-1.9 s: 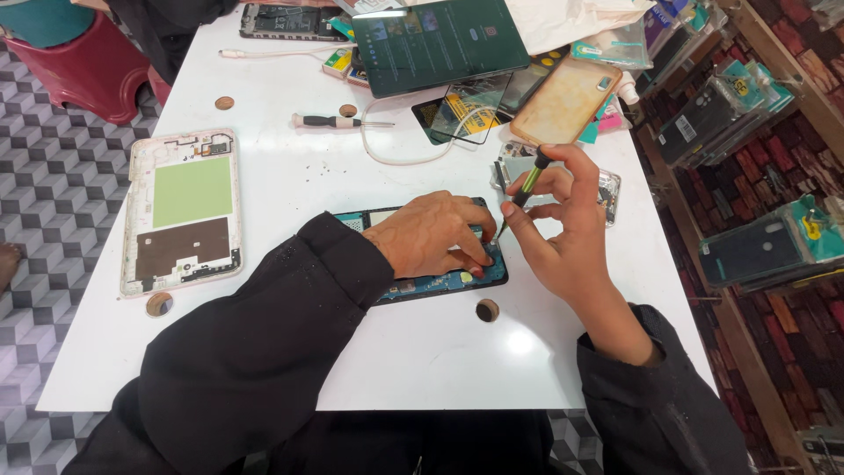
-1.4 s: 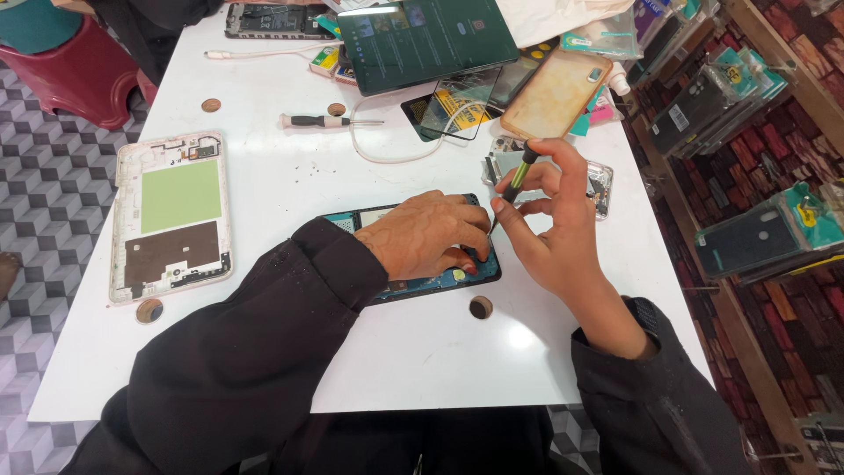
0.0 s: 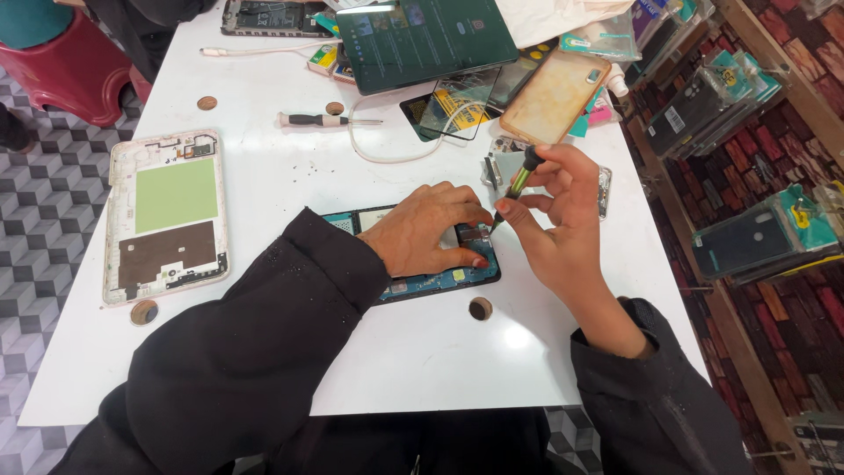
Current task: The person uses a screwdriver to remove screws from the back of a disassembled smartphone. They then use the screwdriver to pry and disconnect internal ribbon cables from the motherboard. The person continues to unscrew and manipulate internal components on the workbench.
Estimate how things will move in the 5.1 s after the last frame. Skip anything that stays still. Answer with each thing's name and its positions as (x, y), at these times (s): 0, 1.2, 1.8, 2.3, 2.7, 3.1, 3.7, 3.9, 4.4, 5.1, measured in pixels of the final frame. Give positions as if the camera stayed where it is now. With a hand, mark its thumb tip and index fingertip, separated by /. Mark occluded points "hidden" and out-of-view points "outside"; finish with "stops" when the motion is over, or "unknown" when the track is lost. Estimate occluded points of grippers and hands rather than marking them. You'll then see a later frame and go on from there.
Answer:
black and green screwdriver: (516, 187) (539, 185) (540, 184) (535, 185) (524, 191) (517, 194) (512, 201) stops
left hand: (480, 269)/(487, 232) (485, 245)/(486, 240) (486, 252)/(488, 228) (481, 239)/(488, 215) (337, 131)/(345, 97) (301, 140)/(286, 140) (326, 157)/(315, 152) (344, 179)/(314, 164) (316, 159)/(295, 154) (299, 189)/(277, 157)
right hand: (499, 206)/(542, 150) (538, 193)/(578, 152) (539, 191)/(576, 152) (533, 191)/(572, 151) (524, 198)/(561, 154) (522, 203)/(551, 154) (514, 209)/(546, 164) stops

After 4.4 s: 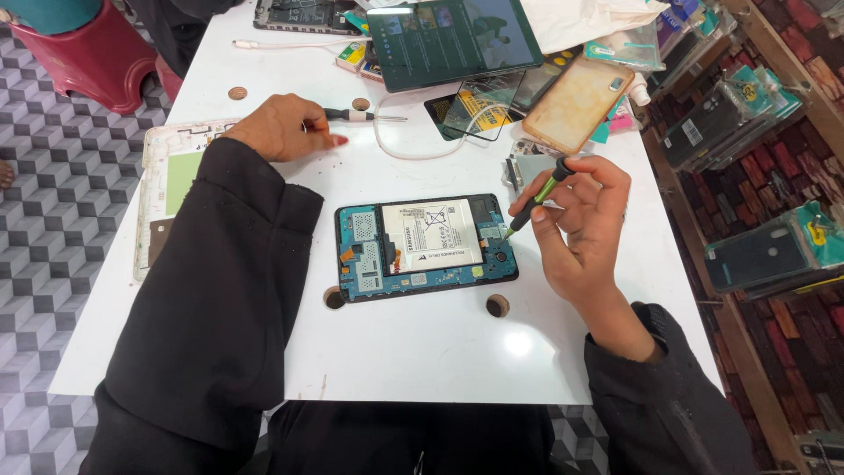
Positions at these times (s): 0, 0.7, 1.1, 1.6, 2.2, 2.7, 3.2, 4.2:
black and green screwdriver: (535, 201) (536, 199) (524, 197) (552, 193) (554, 194) (552, 196) (550, 198) (507, 220)
opened tablet with exposed battery and blue board: (425, 248) (425, 248) (425, 248) (430, 252) (424, 275) (436, 281) (434, 284) (418, 287)
left hand: (338, 151)/(318, 145) (322, 180)/(301, 148) (389, 192)/(374, 157) (464, 270)/(503, 209) (463, 251)/(462, 184) (443, 239)/(415, 172) (442, 315)/(465, 252) (339, 156)/(319, 137)
right hand: (539, 208)/(572, 164) (538, 207)/(571, 164) (514, 217)/(548, 163) (537, 203)/(595, 154) (538, 201)/(596, 150) (538, 203)/(593, 151) (535, 203)/(589, 153) (499, 227)/(477, 195)

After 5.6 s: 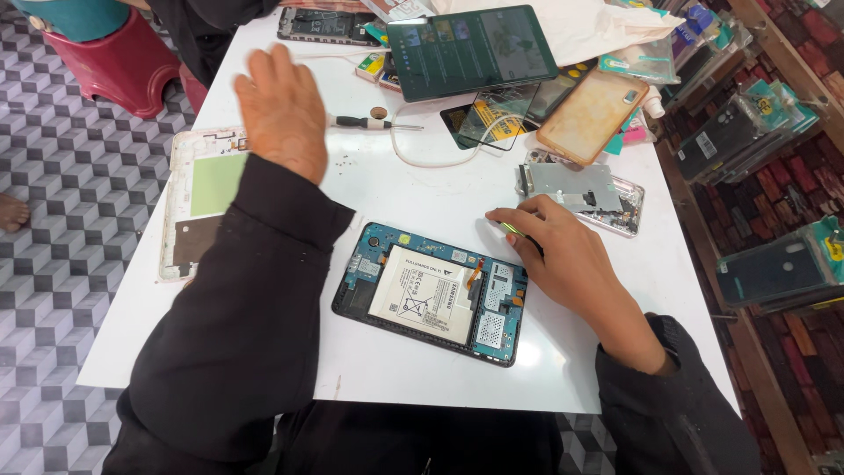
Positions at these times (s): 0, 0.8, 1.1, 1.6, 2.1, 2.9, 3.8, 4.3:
black and green screwdriver: (522, 239) (518, 234) (515, 235) (515, 222) (522, 228) stops
opened tablet with exposed battery and blue board: (431, 293) (431, 293) (433, 294) (432, 287) (435, 264) stops
left hand: (293, 114)/(286, 89) (452, 348)/(488, 258) (469, 321)/(458, 250) (461, 277)/(440, 229) (461, 252)/(457, 214) (463, 256)/(460, 205) stops
right hand: (514, 239)/(493, 215) (510, 235)/(502, 213) (506, 232)/(506, 206) (513, 216)/(507, 203) (545, 131)/(537, 91) (529, 118)/(524, 72) (527, 119)/(520, 70) (528, 114)/(542, 60)

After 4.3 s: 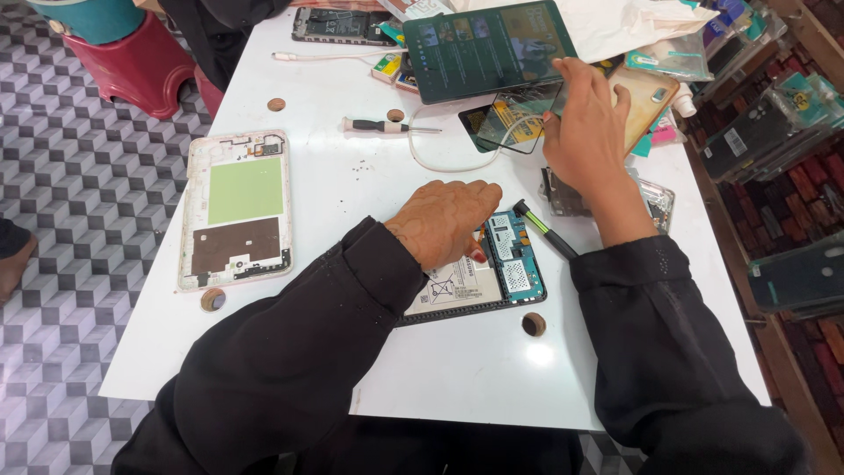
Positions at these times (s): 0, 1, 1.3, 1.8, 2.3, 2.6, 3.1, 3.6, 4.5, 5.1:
opened tablet with exposed battery and blue board: (454, 270) (450, 273) (447, 300) (445, 306) (448, 306) (447, 307) (448, 308) (450, 308) stops
left hand: (481, 259)/(486, 211) (450, 261)/(438, 214) (446, 267)/(418, 236) (422, 257)/(417, 254) (430, 259)/(419, 257) (426, 258)/(418, 256) (431, 260)/(420, 257) (429, 264)/(421, 259) (420, 261)/(424, 250) (420, 302)/(389, 259)
right hand: (550, 116)/(565, 60) (477, 244)/(489, 234) (460, 256)/(466, 242) (458, 264)/(455, 248) (460, 264)/(455, 251) (459, 264)/(455, 251) (460, 264)/(452, 250) (458, 266)/(454, 248) (455, 272)/(445, 233) (465, 270)/(451, 237)

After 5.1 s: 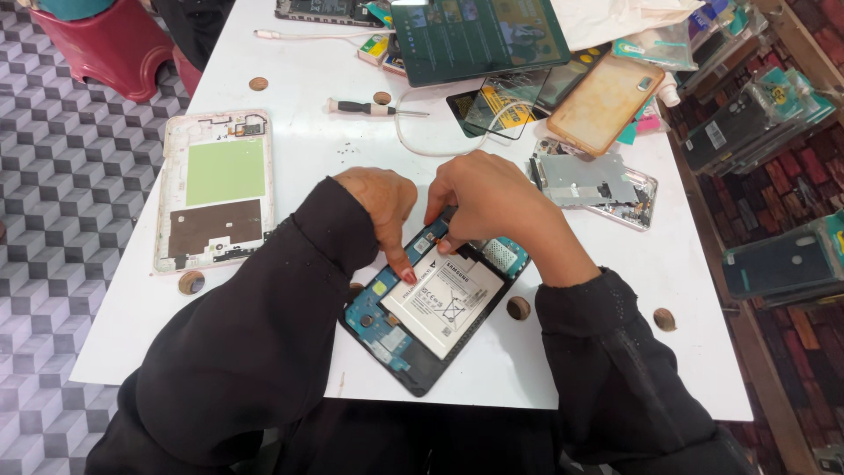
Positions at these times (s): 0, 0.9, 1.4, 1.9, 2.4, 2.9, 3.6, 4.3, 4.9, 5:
black and green screwdriver: hidden hidden (559, 185) (512, 211) (506, 211) (499, 218) stops
opened tablet with exposed battery and blue board: (439, 293) (429, 280) stops
left hand: (403, 285)/(372, 242) (451, 252)/(419, 236) (445, 250)/(421, 237) (441, 248)/(425, 237) (441, 248)/(424, 238) (439, 248)/(423, 237) (444, 248)/(422, 237) (442, 249)/(423, 235) (447, 248)/(426, 226) (448, 247)/(426, 229)
right hand: (449, 253)/(436, 220) (458, 224)/(456, 203) (559, 200)/(591, 147) (505, 218)/(534, 181) (497, 217)/(523, 192) (491, 231)/(515, 215) (506, 223)/(500, 210) (509, 222)/(498, 213) (503, 217)/(485, 212) (503, 217)/(485, 211)

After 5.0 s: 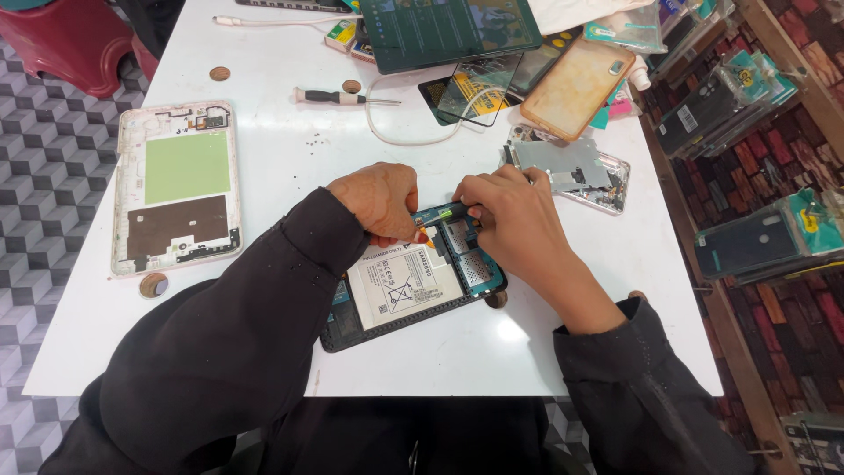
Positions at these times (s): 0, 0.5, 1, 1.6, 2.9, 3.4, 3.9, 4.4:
black and green screwdriver: (470, 208) (468, 207) (472, 209) (523, 179) (493, 214) (479, 208) (476, 211) (471, 213)
left hand: (426, 242)/(403, 224) (426, 243)/(406, 218) (423, 226)/(399, 226) stops
right hand: (481, 209)/(462, 203) (488, 218)/(468, 206) (480, 214)/(465, 204) (504, 184)/(519, 178) (471, 228)/(484, 216) (473, 230)/(482, 206) (475, 232)/(475, 211) (476, 228)/(473, 213)

